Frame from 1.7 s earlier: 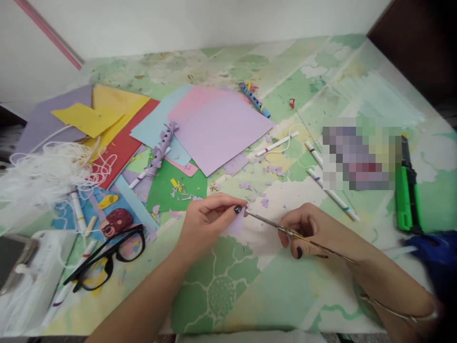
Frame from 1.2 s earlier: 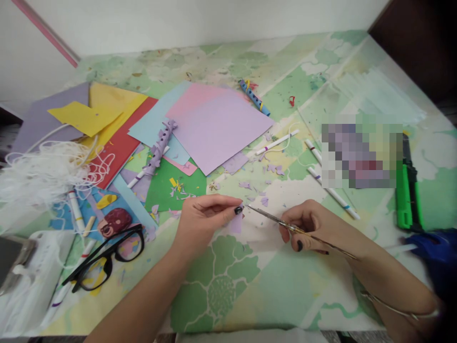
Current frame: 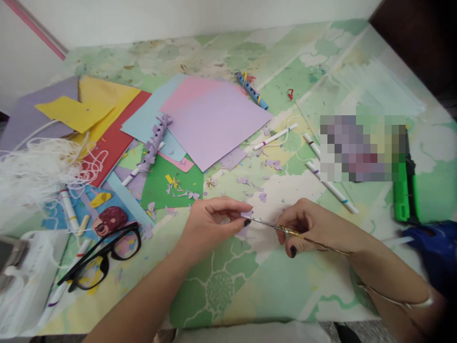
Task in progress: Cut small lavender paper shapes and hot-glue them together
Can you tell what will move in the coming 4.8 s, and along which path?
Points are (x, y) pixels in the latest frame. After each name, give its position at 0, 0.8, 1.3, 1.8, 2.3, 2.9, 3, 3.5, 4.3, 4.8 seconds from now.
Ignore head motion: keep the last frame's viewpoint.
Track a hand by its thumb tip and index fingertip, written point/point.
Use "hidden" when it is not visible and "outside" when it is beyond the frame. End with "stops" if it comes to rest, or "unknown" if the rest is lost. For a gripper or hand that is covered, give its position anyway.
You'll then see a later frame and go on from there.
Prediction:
gold-handled scissors: (286, 230) (283, 230) (288, 217) (295, 203) (287, 209) (292, 206) (292, 207) (284, 209) (289, 207) (274, 227)
small lavender paper piece: (243, 227) (244, 229) (250, 209) (258, 210) (259, 227) (262, 223) (261, 222) (263, 210) (263, 209) (237, 191)
left hand: (247, 220)/(252, 210) (250, 223)/(254, 210) (239, 205)/(244, 198) (243, 214)/(255, 209) (256, 224)/(257, 224) (257, 225)/(260, 234) (257, 223)/(259, 232) (257, 219)/(258, 221) (260, 219)/(258, 223) (233, 196)/(233, 202)
right hand: (281, 254)/(291, 251) (276, 251)/(288, 250) (282, 240)/(288, 237) (265, 220)/(286, 213) (264, 231)/(276, 219) (267, 224)/(278, 211) (267, 224)/(278, 211) (258, 221)/(275, 210) (260, 222)/(280, 211) (256, 244)/(272, 244)

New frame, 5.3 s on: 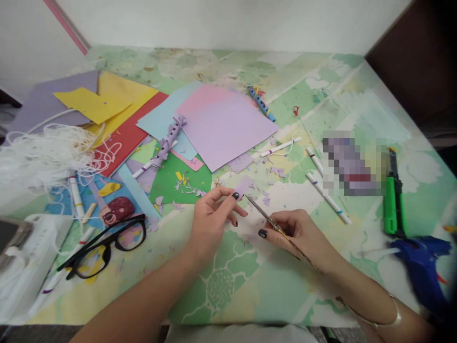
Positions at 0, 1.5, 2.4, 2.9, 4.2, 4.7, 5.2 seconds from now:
gold-handled scissors: (276, 227) (274, 229) (284, 214) (283, 218) (272, 225) stops
small lavender paper piece: (244, 187) (255, 199) (267, 219) (271, 227) (248, 202) stops
left hand: (240, 194)/(239, 199) (251, 206)/(249, 213) (267, 221)/(264, 231) (272, 228)/(275, 225) (253, 204)/(246, 205) (256, 206)/(251, 206) (256, 207)/(253, 207)
right hand: (257, 238)/(277, 244) (253, 234)/(278, 241) (267, 222)/(271, 224) (270, 226)/(290, 240) (260, 225)/(269, 233) (263, 223)/(270, 232) (266, 221)/(274, 232)

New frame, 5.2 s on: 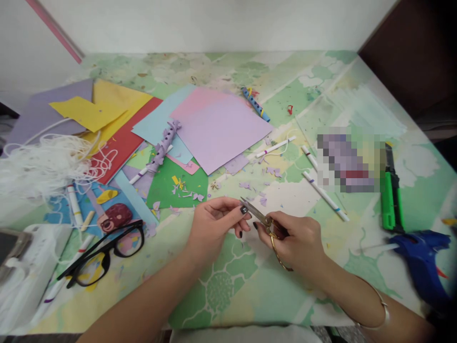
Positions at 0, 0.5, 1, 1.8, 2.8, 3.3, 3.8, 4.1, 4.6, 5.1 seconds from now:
gold-handled scissors: (269, 225) (271, 225) (272, 226) (272, 226) (279, 216) (272, 222) stops
left hand: (250, 209)/(247, 209) (247, 210)/(245, 210) (243, 213)/(242, 211) (241, 219)/(240, 219) (244, 205)/(245, 198) (248, 207)/(244, 202) stops
right hand: (262, 222)/(271, 233) (263, 223)/(273, 233) (264, 223)/(277, 235) (269, 224)/(280, 232) (266, 216)/(278, 223) (262, 220)/(272, 225) (263, 220)/(272, 224) (261, 220)/(270, 223) (261, 220)/(271, 223) (262, 219)/(274, 227)

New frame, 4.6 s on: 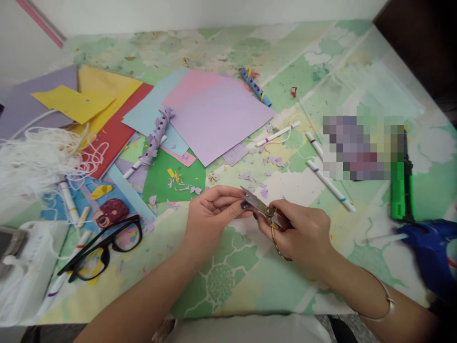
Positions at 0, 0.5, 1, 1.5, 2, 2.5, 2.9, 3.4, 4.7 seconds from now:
gold-handled scissors: (271, 213) (272, 214) (273, 215) (273, 214) (274, 213) (271, 214) (278, 203) (268, 215) (268, 215)
small lavender paper piece: (246, 199) (246, 199) (244, 201) (244, 203) (245, 204) (256, 217) (260, 211) (239, 193) (239, 193)
left hand: (248, 201)/(244, 195) (249, 201)/(244, 195) (246, 202)/(243, 191) (244, 203)/(244, 191) (247, 203)/(244, 190) (258, 223)/(258, 197) (260, 209)/(258, 212) (240, 192)/(240, 197) (240, 193)/(239, 197)
right hand: (262, 212)/(272, 216) (263, 211)/(275, 220) (265, 213)/(277, 220) (268, 213)/(279, 221) (271, 211)/(281, 221) (258, 221)/(259, 218) (263, 208)/(266, 210) (261, 215)/(268, 224) (262, 213)/(270, 225)

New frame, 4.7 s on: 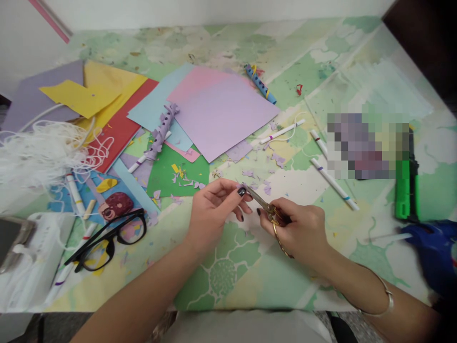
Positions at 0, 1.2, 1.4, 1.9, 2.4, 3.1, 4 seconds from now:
gold-handled scissors: (271, 212) (276, 211) (277, 211) (279, 211) (281, 212) (282, 210) (277, 212)
right hand: (265, 210)/(273, 222) (267, 211)/(278, 220) (268, 211)/(277, 221) (269, 212)/(280, 221) (271, 213)/(283, 221) (272, 213)/(284, 221) (266, 219)/(286, 226)

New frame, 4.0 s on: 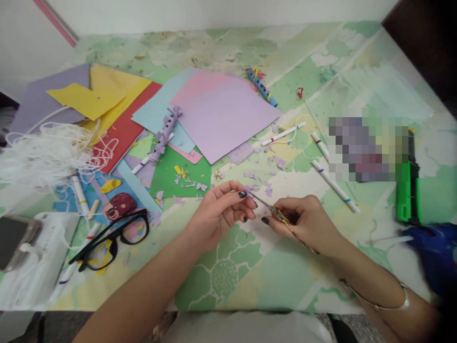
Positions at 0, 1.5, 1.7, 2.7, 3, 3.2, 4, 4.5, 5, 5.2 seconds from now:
small lavender paper piece: (248, 191) (244, 195) (244, 195) (241, 202) (246, 196) (247, 193) (249, 197) (251, 200) stops
left hand: (248, 194)/(244, 195) (244, 200)/(242, 207) (244, 201)/(242, 208) (239, 207)/(240, 212) (247, 200)/(248, 201) (248, 192)/(246, 199) (250, 197)/(248, 201) (252, 198)/(249, 202) (250, 200)/(247, 204) (248, 200)/(247, 204)
right hand: (267, 220)/(287, 228) (261, 225)/(278, 233) (262, 224)/(278, 232) (265, 219)/(277, 228) (266, 214)/(277, 224) (265, 214)/(278, 225) (265, 214)/(278, 223) (267, 213)/(281, 225) stops

